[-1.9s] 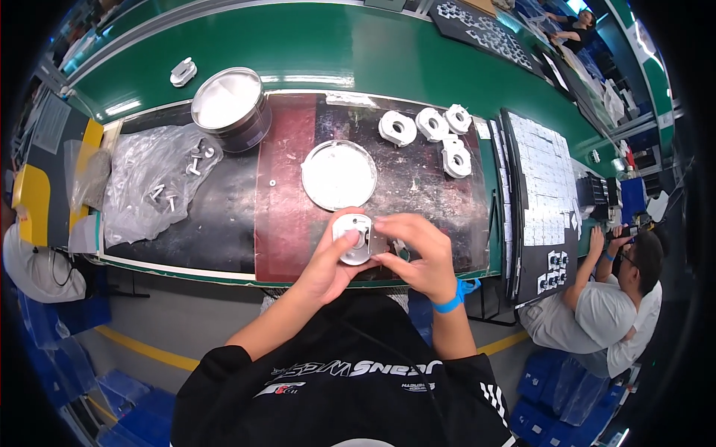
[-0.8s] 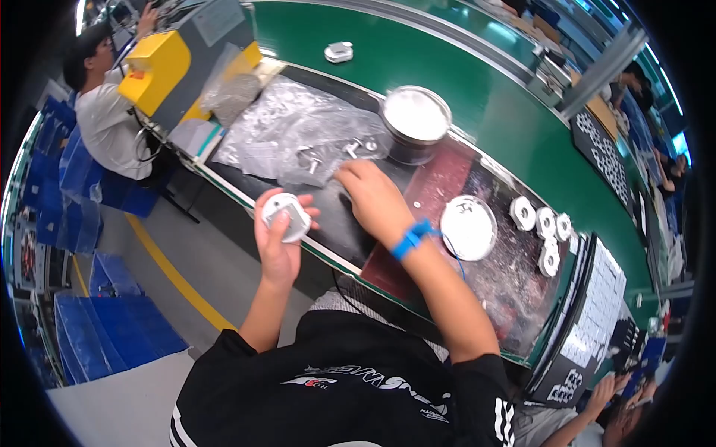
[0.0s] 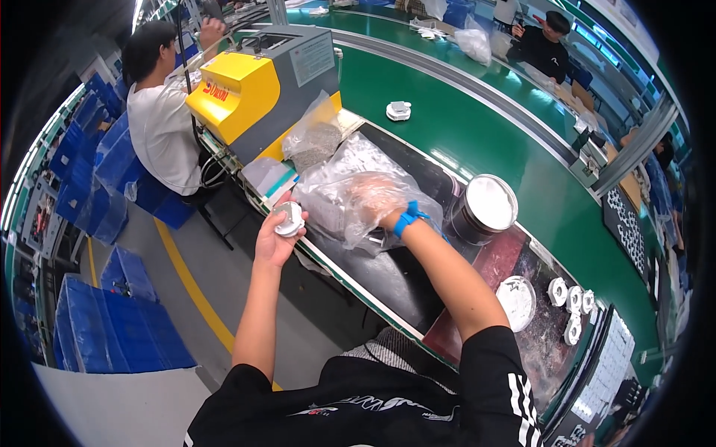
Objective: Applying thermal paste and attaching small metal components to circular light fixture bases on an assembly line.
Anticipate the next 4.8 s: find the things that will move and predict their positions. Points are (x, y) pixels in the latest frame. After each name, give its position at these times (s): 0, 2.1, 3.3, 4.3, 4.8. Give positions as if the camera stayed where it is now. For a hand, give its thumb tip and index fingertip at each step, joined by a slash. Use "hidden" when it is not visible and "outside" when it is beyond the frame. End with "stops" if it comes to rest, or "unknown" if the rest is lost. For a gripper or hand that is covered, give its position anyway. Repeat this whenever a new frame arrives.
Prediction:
white round fixture base: (289, 218) (322, 195) (315, 177) (332, 200) (327, 191)
square metal plate: (286, 216) hidden (313, 176) (331, 199) (325, 189)
clear plastic bag of pins: (356, 192) (392, 185) (387, 197) (382, 191) (391, 205)
left hand: (284, 215)/(291, 196) (330, 187)/(332, 165) (318, 169)/(306, 152) (330, 194)/(319, 170) (324, 182)/(310, 167)
right hand: (353, 209)/(347, 195) (381, 171)/(378, 161) (419, 241)/(415, 224) (356, 180)/(353, 165) (401, 242)/(400, 234)

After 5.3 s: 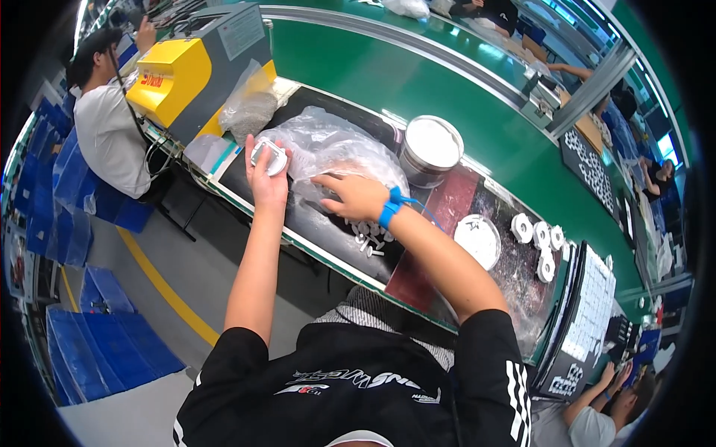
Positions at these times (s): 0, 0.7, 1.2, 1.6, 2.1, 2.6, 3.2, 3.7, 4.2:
white round fixture base: (268, 156) (243, 215) (451, 288) (460, 289) (439, 286) (442, 284) (482, 292) (472, 295) (440, 296)
square metal plate: (266, 155) (242, 216) (452, 289) (461, 290) (439, 287) (442, 286) (482, 294) (473, 297) (441, 298)
white plastic pin: hidden hidden (494, 301) (494, 279) (478, 248) (485, 246) (509, 276) (505, 260) (478, 254)
left hand: (265, 149)/(251, 137) (251, 206)/(237, 194) (456, 304)/(461, 267) (463, 285)/(468, 272) (443, 283)/(444, 269) (448, 282)/(448, 266) (491, 295)/(489, 275) (480, 299)/(479, 279) (449, 299)/(446, 280)
right hand: (331, 202)/(320, 179) (385, 271)/(380, 259) (494, 308)/(503, 301) (497, 286)/(504, 277) (484, 253)/(488, 248) (487, 258)/(492, 246) (510, 281)/(516, 271) (502, 269)/(511, 259) (483, 262)/(487, 256)

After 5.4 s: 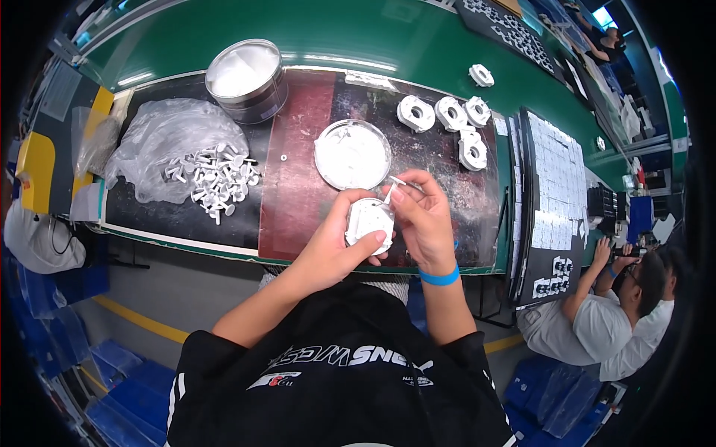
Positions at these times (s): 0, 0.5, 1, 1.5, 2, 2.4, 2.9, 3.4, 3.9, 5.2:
white round fixture base: (369, 225) (377, 228) (375, 226) (380, 216) (435, 37) (469, 42) stops
white plastic pin: (393, 188) (397, 190) (397, 189) (385, 199) (371, 38) (372, 32) (376, 19) hidden hidden hidden
white round fixture base: (481, 75) (481, 75) (481, 75) (481, 75) (481, 75) (481, 75) (525, 70) (472, 257) (444, 264) (376, 225)
square metal plate: hidden hidden hidden hidden hidden hidden hidden (565, 292) (556, 293) (411, 241)
left hand: (383, 234)/(375, 199) (389, 236)/(381, 202) (387, 233)/(379, 201) (384, 224)/(381, 186) (376, 52)/(360, 46) (383, 35)/(381, 13) (447, 84)/(437, 42) (415, 254)/(420, 193) (392, 219)/(415, 220) (381, 242)/(361, 195)
right hand: (396, 194)/(400, 176) (401, 195)/(404, 180) (398, 195)/(403, 180) (407, 212)/(403, 191) (433, 231)/(435, 217) (439, 233)/(437, 226) (435, 231)/(434, 223) (432, 246)/(438, 212) (541, 293)/(555, 292) (393, 261)/(414, 219)

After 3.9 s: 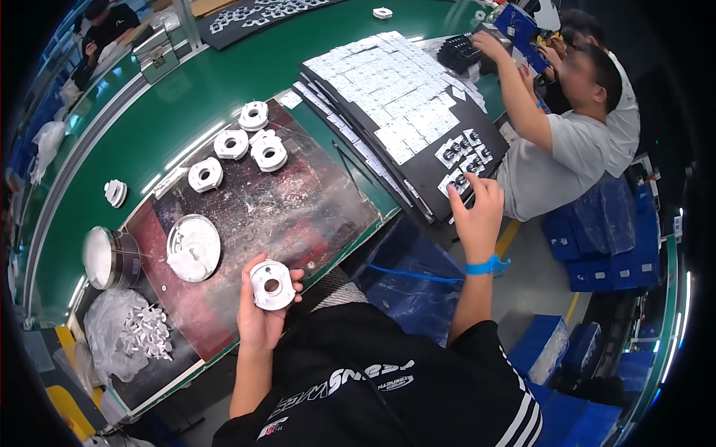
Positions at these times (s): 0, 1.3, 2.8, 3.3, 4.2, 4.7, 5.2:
white round fixture base: (272, 285) (222, 295) (233, 292) (221, 312) (188, 383) (188, 356) (195, 323)
square metal plate: (454, 183) (214, 301) (201, 309) (187, 333) (178, 393) (174, 365) (179, 335)
white plastic pin: hidden hidden hidden hidden (161, 338) (244, 274) (243, 269)
left hand: (241, 273)/(263, 254) (242, 298)/(212, 275) (219, 292)/(227, 267) (208, 314)/(215, 288) (188, 384)/(185, 371) (191, 357)/(183, 342) (201, 324)/(192, 306)
right hand: (452, 191)/(466, 177) (257, 306)/(244, 263) (250, 302)/(232, 291) (241, 323)/(218, 320) (179, 344)/(174, 341) (252, 282)/(253, 277) (254, 269)/(248, 263)

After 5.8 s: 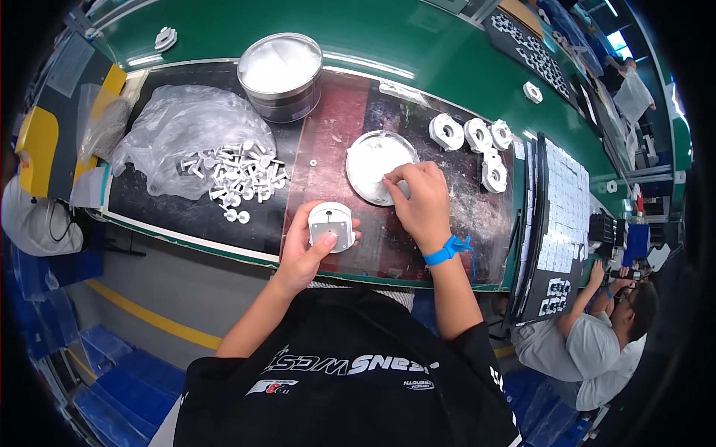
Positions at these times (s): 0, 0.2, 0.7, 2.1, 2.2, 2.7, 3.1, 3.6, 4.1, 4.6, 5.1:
white round fixture base: (331, 227) (331, 227) (403, 247) (373, 242) (384, 247) (415, 258) (415, 263) (416, 267) (420, 267) (420, 268) (428, 268)
square metal plate: (329, 236) (330, 235) (385, 244) (356, 241) (365, 245) (394, 251) (394, 253) (394, 257) (400, 256) (400, 258) (406, 256)
white plastic pin: (387, 178) (390, 179) (420, 211) (434, 185) (432, 200) (426, 217) (420, 219) (418, 231) (426, 225) (427, 224) (413, 234)
left hand: (333, 233)/(332, 206) (334, 234)/(334, 206) (392, 245)/(388, 212) (361, 239)/(357, 213) (372, 244)/(366, 215) (406, 255)/(398, 221) (406, 258)/(398, 226) (409, 261)/(401, 231) (412, 262)/(404, 233) (412, 262)/(404, 233) (415, 262)/(410, 229)
right hand: (393, 184)/(397, 181) (399, 186)/(403, 178) (426, 216)/(429, 200) (434, 198)/(441, 180) (431, 213)/(438, 194) (430, 225)/(434, 210) (425, 227)/(429, 212) (421, 244)/(429, 231) (427, 237)/(438, 224) (430, 234)/(436, 221) (435, 249)/(427, 233)

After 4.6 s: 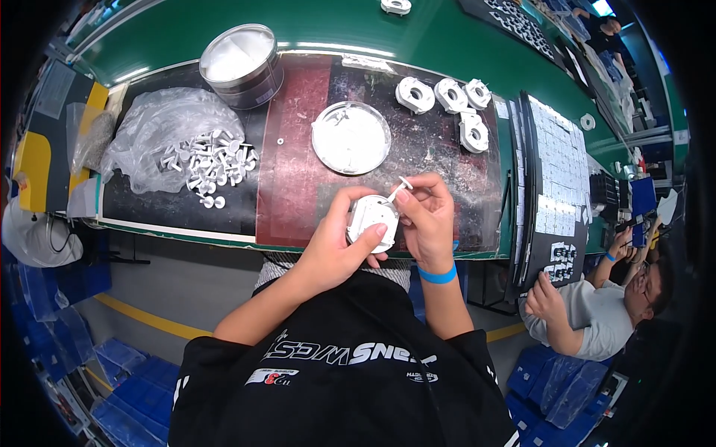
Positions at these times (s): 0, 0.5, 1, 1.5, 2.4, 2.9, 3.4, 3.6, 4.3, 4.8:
white round fixture base: (373, 222) (379, 219) (419, 36) (414, 25) stops
white plastic pin: (401, 188) (386, 199) (403, 34) (367, 30) hidden hidden hidden hidden hidden hidden
white round fixture base: (395, 6) (395, 6) (395, 6) (395, 6) (381, 176) (388, 230) (406, 218) (398, 207) (384, 210) (382, 214)
square metal plate: hidden hidden hidden (557, 272) (557, 272) (544, 276) (477, 238) (434, 231) (430, 226) (387, 220)
left hand: (383, 227)/(375, 199) (386, 226)/(379, 193) (396, 45)/(379, 35) (339, 11)/outside (360, 155)/(361, 127) (375, 232)/(370, 191) (408, 240)/(387, 180) (406, 228)/(381, 172) (370, 197)/(375, 176) (364, 195)/(382, 180)
right hand: (401, 196)/(408, 183) (409, 211)/(397, 194) (436, 198)/(435, 188) (430, 197)/(427, 189) (474, 234)/(478, 227) (539, 277)/(548, 279) (471, 250)/(498, 232) (418, 243)/(443, 221) (421, 248)/(434, 216) (393, 239)/(391, 219)

